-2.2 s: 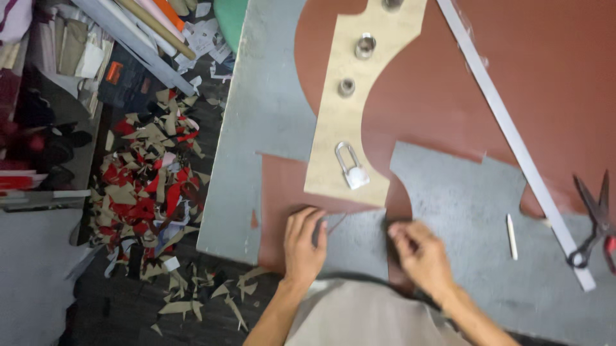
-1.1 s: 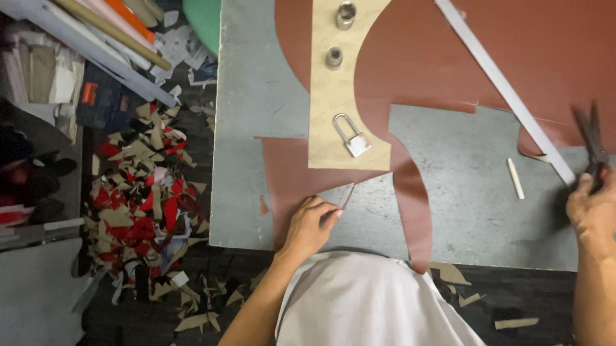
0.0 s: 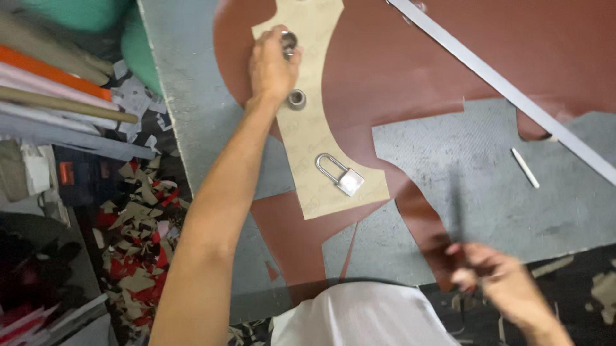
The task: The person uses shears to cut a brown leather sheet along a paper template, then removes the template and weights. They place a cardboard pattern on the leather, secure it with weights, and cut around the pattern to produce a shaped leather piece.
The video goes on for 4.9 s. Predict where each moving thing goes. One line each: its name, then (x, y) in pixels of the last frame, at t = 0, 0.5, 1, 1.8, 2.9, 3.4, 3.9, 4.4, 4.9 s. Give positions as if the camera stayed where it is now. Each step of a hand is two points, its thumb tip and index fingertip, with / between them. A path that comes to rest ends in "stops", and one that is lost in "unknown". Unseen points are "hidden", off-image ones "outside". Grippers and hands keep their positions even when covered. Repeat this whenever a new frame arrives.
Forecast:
black shears with red-trimmed handles: (460, 240) (410, 251) (403, 244) (401, 241) (400, 223) (400, 221) (499, 319) (472, 222) (440, 197)
curved brown leather offcut: (422, 221) (422, 221) (422, 221) (422, 221) (422, 221) (422, 221) (471, 258) hidden hidden
left hand: (299, 49)/(284, 25) (373, 185)/(374, 172) (374, 191)/(376, 173) (372, 189)/(375, 173) (370, 187)/(375, 171) (371, 186)/(375, 171) (369, 197)/(381, 175) (369, 222)/(360, 205) (363, 220)/(355, 208)
right hand: (461, 273)/(458, 255) (404, 293)/(406, 278) (391, 282)/(398, 269) (387, 275)/(395, 265) (383, 253)/(392, 248) (386, 249)/(395, 243) (481, 333)/(492, 322) (500, 248)/(496, 230) (489, 208)/(474, 189)

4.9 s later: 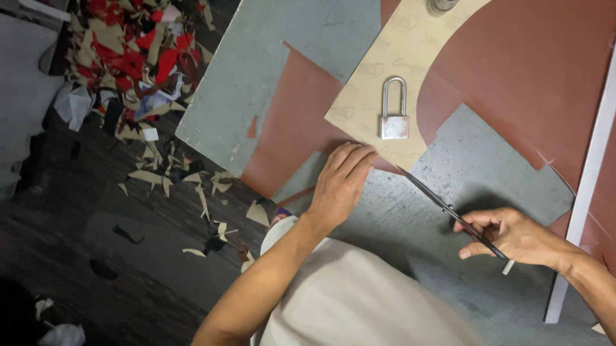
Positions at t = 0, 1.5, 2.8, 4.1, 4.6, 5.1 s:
black shears with red-trimmed handles: (449, 210) (438, 200) (429, 193) (409, 176) (396, 169) (385, 160)
left hand: (367, 169)/(372, 153) (361, 174)/(367, 163) (360, 177)/(367, 166) (356, 176)/(361, 169) stops
right hand: (457, 255)/(460, 233) (446, 244)/(450, 226) (437, 236)/(442, 218) (416, 217)/(422, 202) (404, 210)/(408, 195) (393, 203)/(397, 188)

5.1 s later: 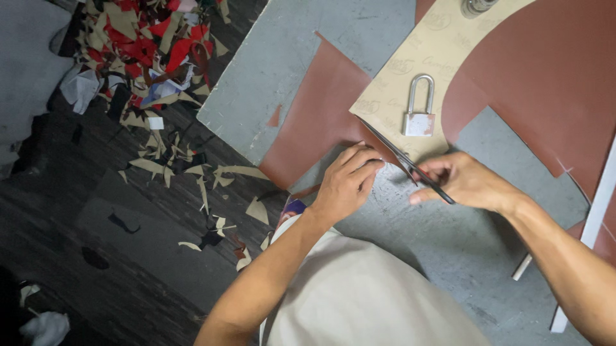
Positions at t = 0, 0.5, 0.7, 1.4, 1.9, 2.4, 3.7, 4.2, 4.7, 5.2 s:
black shears with red-trimmed handles: (404, 159) (399, 155) (396, 157) (360, 180) (318, 164) (316, 164) (330, 142) (335, 138) (294, 209) (298, 169)
angular brown leather offcut: (318, 115) (318, 115) (318, 115) (320, 127) (314, 123) (312, 124) (316, 119) (316, 124) (272, 181) hidden
left hand: (374, 172)/(381, 163) (384, 175)/(384, 157) (392, 176)/(384, 154) (336, 109)/(344, 96) (326, 105)/(343, 90) (325, 106)/(343, 90) (321, 106)/(342, 90) (321, 109)/(338, 93) (243, 167)/(256, 167) (318, 52)/(324, 52)
right hand: (411, 202)/(415, 187) (404, 196)/(414, 187) (398, 198)/(415, 188) (344, 217)/(352, 209) (285, 186)/(290, 185) (277, 177)/(286, 180) (290, 154)/(299, 158) (297, 150)/(306, 155) (259, 217)/(274, 223) (257, 171)/(272, 182)

